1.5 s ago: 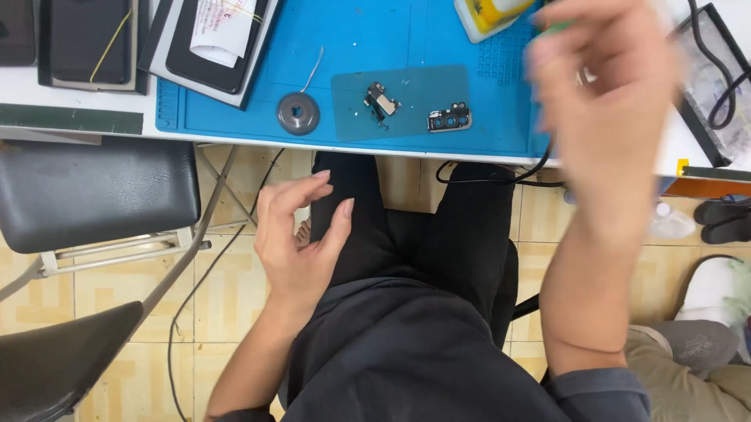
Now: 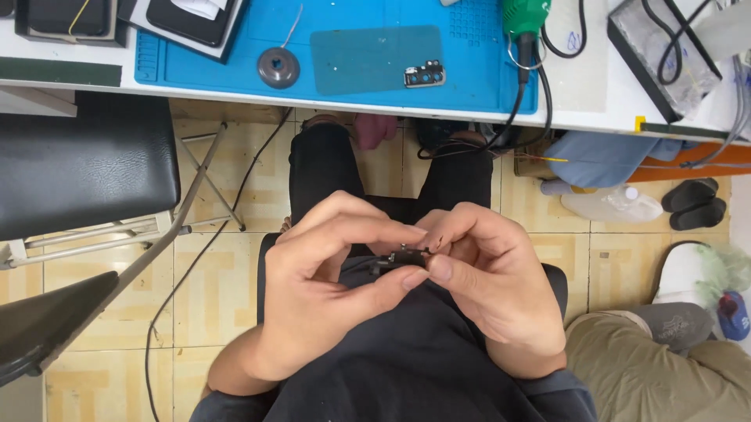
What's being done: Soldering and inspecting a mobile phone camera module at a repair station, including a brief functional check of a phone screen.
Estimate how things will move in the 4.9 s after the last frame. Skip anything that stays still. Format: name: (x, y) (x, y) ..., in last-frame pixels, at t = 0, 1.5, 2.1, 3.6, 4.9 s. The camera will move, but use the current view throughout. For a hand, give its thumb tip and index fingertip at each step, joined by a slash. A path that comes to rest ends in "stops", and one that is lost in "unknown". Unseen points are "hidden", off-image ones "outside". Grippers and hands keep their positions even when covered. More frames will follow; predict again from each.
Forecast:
small black phone module with silver plate: (405, 257) (516, 394) (505, 411) (511, 415) (498, 378)
left hand: (424, 275)/(412, 228) (488, 381)/(495, 393) (487, 412)/(499, 414) (483, 401)/(496, 406) (477, 379)/(479, 370)
right hand: (434, 261)/(435, 253) (522, 400)/(509, 371) (513, 415)/(516, 408) (512, 412)/(521, 400) (499, 383)/(513, 353)

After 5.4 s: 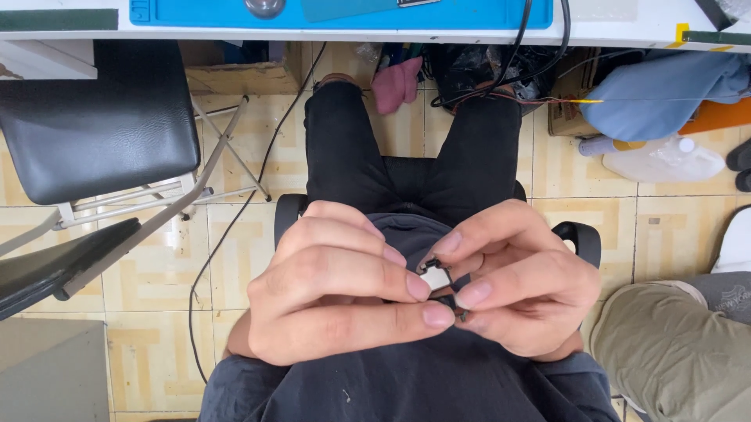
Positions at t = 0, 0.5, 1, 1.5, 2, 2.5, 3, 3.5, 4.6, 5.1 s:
small black phone module with silver plate: (439, 286) (438, 305) (429, 310) (430, 309) (426, 310) (426, 310) (426, 310) (426, 310) outside outside
left hand: (436, 312)/(441, 311) (438, 325)/(434, 340) (404, 322)/(404, 344) (397, 326)/(405, 339) (401, 321)/(400, 342) (395, 323)/(399, 339) (399, 322)/(403, 340) (394, 326)/(398, 342) outside outside
right hand: (463, 316)/(475, 291) (457, 334)/(474, 316) (440, 325)/(464, 320) (438, 326)/(466, 319) (433, 326)/(461, 319) (431, 328)/(457, 319) (437, 328)/(459, 321) (436, 326)/(458, 319) outside unknown

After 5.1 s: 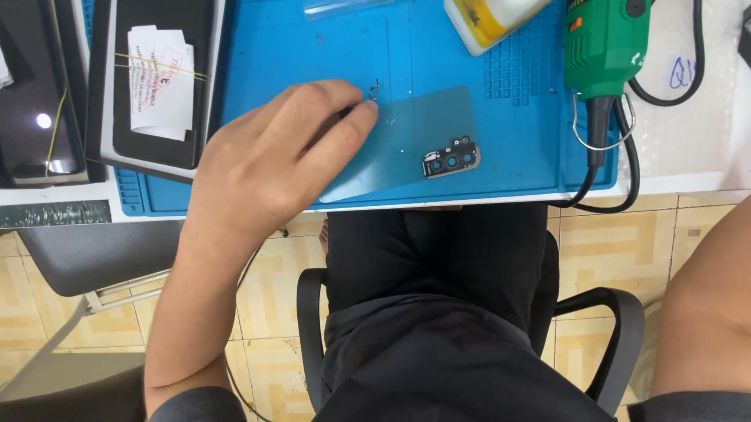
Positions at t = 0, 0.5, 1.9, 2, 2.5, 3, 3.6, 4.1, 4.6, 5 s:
small black phone module with silver plate: (366, 98) (372, 123) (382, 126) (384, 128) stops
soldering iron with black handle: hidden (630, 279) (524, 243) (525, 247) (520, 259) (509, 244) (511, 248) (520, 258) stops
left hand: (342, 101)/(361, 106) (337, 141)/(373, 130) (379, 160)/(382, 142) (378, 166)/(384, 146) (380, 171)/(388, 149) stops

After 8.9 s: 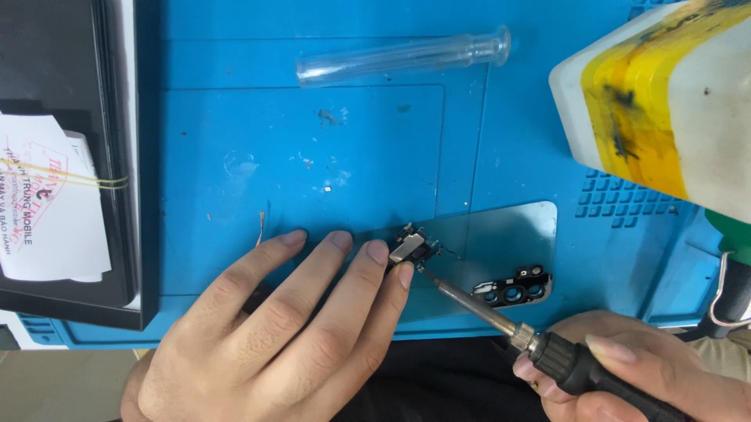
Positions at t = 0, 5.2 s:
small black phone module with silver plate: (411, 249) (379, 230)
left hand: (400, 320)/(411, 286) outside

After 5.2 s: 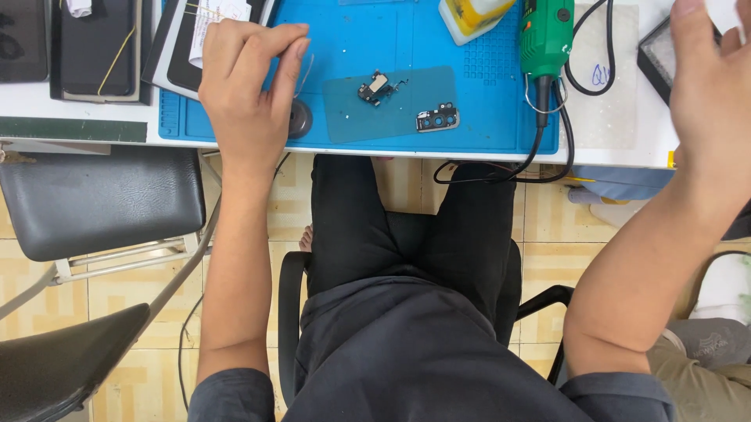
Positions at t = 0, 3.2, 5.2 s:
small black phone module with silver plate: (377, 88) (377, 88) outside
left hand: (297, 37)/(299, 29) (383, 82)/(361, 44) outside
right hand: (716, 11)/outside (723, 155)/(684, 133) unknown

